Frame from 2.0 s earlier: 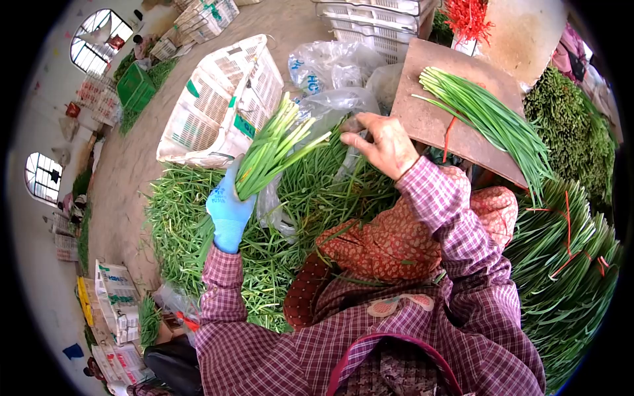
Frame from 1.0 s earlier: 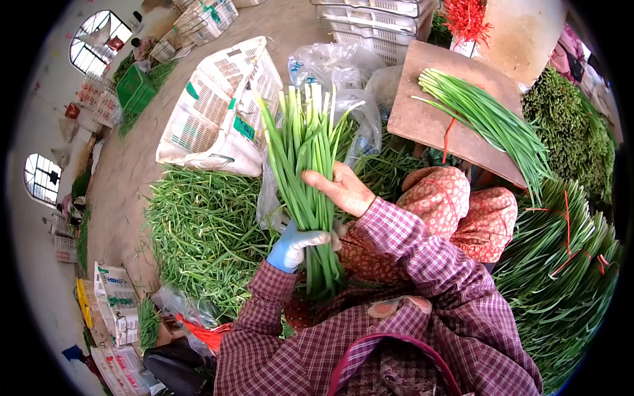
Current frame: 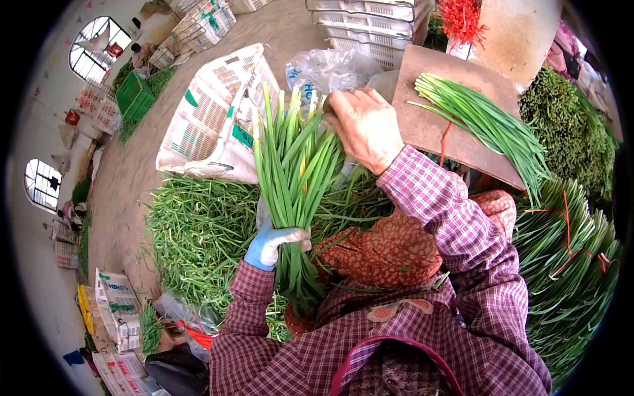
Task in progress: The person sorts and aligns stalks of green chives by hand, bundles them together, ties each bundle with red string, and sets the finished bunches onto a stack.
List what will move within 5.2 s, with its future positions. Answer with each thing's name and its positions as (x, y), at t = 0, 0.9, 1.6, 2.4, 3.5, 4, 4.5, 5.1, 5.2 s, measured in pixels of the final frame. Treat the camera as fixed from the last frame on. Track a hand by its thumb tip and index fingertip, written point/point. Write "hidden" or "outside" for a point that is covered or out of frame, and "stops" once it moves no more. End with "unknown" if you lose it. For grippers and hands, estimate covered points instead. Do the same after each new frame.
bunch of green chives: (291, 198) (275, 209) (262, 217) (285, 208) (264, 205) (264, 205) (267, 208) (269, 211) (264, 213)
left hand: (301, 233)/(305, 215) (286, 244)/(288, 226) (275, 246)/(275, 227) (291, 245)/(289, 222) (259, 224)/(249, 196) (251, 220)/(245, 194) (246, 222)/(245, 198) (245, 230)/(250, 199) (242, 231)/(245, 201)
right hand: (329, 117)/(334, 111) (294, 154)/(302, 134) (398, 99)/(407, 93) (312, 169)/(304, 155) (309, 157)/(311, 150) (318, 160)/(328, 150) (323, 145)/(329, 138) (315, 160)/(324, 149) (338, 144)/(348, 138)

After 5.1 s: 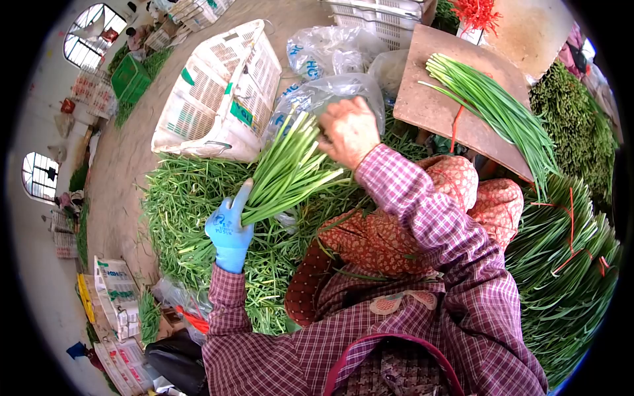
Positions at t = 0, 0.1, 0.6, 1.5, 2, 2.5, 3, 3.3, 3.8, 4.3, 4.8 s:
bunch of green chives: (269, 193) (264, 195) (280, 158) (319, 204) (329, 209) (336, 211) (346, 210) (341, 211) (362, 216) (376, 227) (235, 136)
left hand: (244, 214)/(249, 180) (240, 215)/(243, 183) (278, 182)/(258, 150) (240, 151)/(276, 106) (280, 156)/(300, 126) (316, 158)/(317, 131) (329, 151)/(318, 124) (332, 158)/(327, 120) (336, 167)/(343, 143) (360, 201)/(368, 178) (125, 79)/(140, 86)
right hand: (320, 139)/(330, 127) (346, 122)/(357, 116) (284, 185)/(292, 153) (315, 210)/(293, 200) (316, 171)/(324, 154) (331, 118)/(338, 115) (308, 130)/(307, 115) (364, 69)/(376, 50) (288, 163)/(270, 139) (314, 190)/(313, 172) (320, 161)/(302, 104)

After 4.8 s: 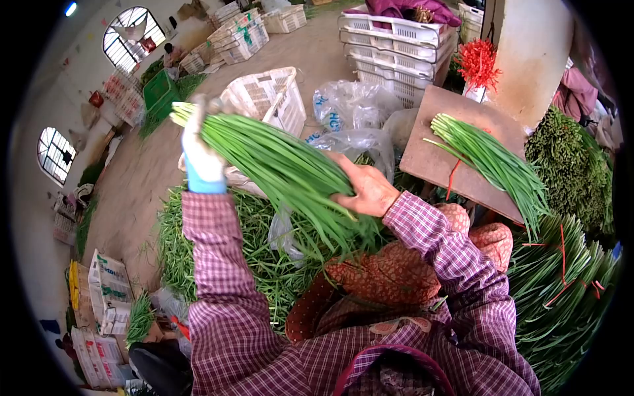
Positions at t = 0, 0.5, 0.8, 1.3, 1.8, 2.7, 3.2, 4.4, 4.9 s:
bunch of green chives: (277, 166) (257, 159) (259, 158) (263, 153) (271, 168) (285, 180) (286, 183) (256, 175) (265, 169)
left hand: (198, 99)/(210, 109) (168, 110)/(174, 114) (178, 106)/(184, 114) (186, 104)/(193, 114) (177, 112)/(184, 122) (167, 125)/(172, 127) (177, 124)/(182, 124) (166, 128)/(172, 138) (173, 115)/(181, 125)
right hand: (337, 197)/(328, 151) (375, 156)/(384, 152) (328, 212)/(334, 207) (309, 208)/(318, 198) (307, 270)/(328, 268) (363, 186)/(361, 179) (346, 197)/(350, 179) (439, 207)/(445, 203) (318, 200)/(331, 194)

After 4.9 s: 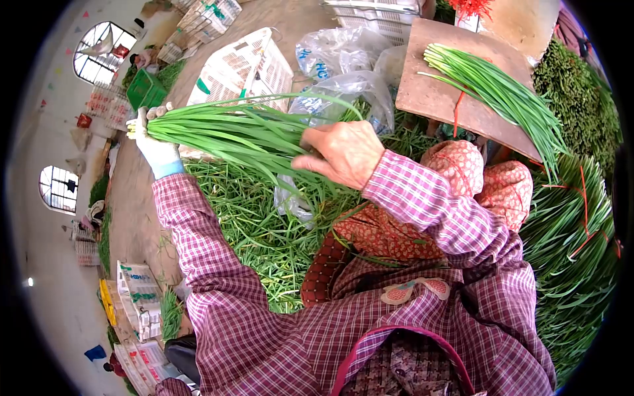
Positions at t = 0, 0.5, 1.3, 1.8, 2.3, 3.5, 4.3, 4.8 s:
bunch of green chives: (238, 137) (243, 133) (247, 117) (242, 108) (365, 110) (479, 77) (491, 77) (491, 77)
clear plastic bag with blue lettering: (337, 99) (337, 99) (337, 99) (337, 99) (337, 99) (328, 102) (334, 107) (345, 117)
left hand: (138, 112)/(148, 118) (147, 109)/(153, 115) (154, 83)/(160, 91) (166, 43)/(168, 51) (466, 110)/(463, 103) (299, 144)/(300, 141) (325, 104)/(322, 105) (359, 115)/(358, 113)
right hand: (299, 158)/(316, 148) (341, 149)/(342, 142) (323, 167)/(343, 158) (348, 171)/(351, 159) (443, 118)/(422, 114) (474, 84)/(476, 47) (348, 146)/(349, 138) (387, 117)/(394, 108)

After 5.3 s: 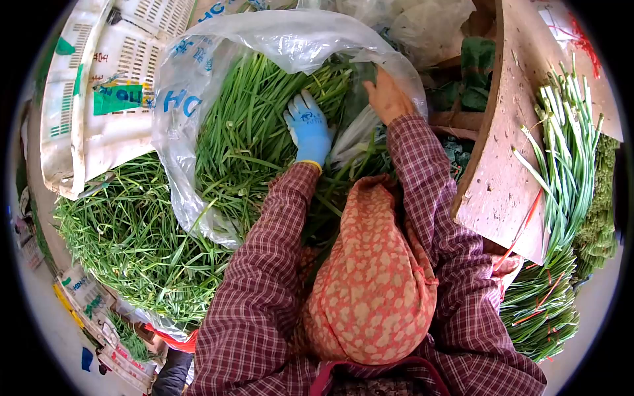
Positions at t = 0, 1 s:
clear plastic bag with blue lettering: (277, 74) (263, 74)
bunch of green chives: (319, 104) (278, 116)
left hand: (332, 124)/(303, 90) (287, 151)/(265, 112)
right hand: (366, 81)/(377, 58) (290, 144)/(320, 80)

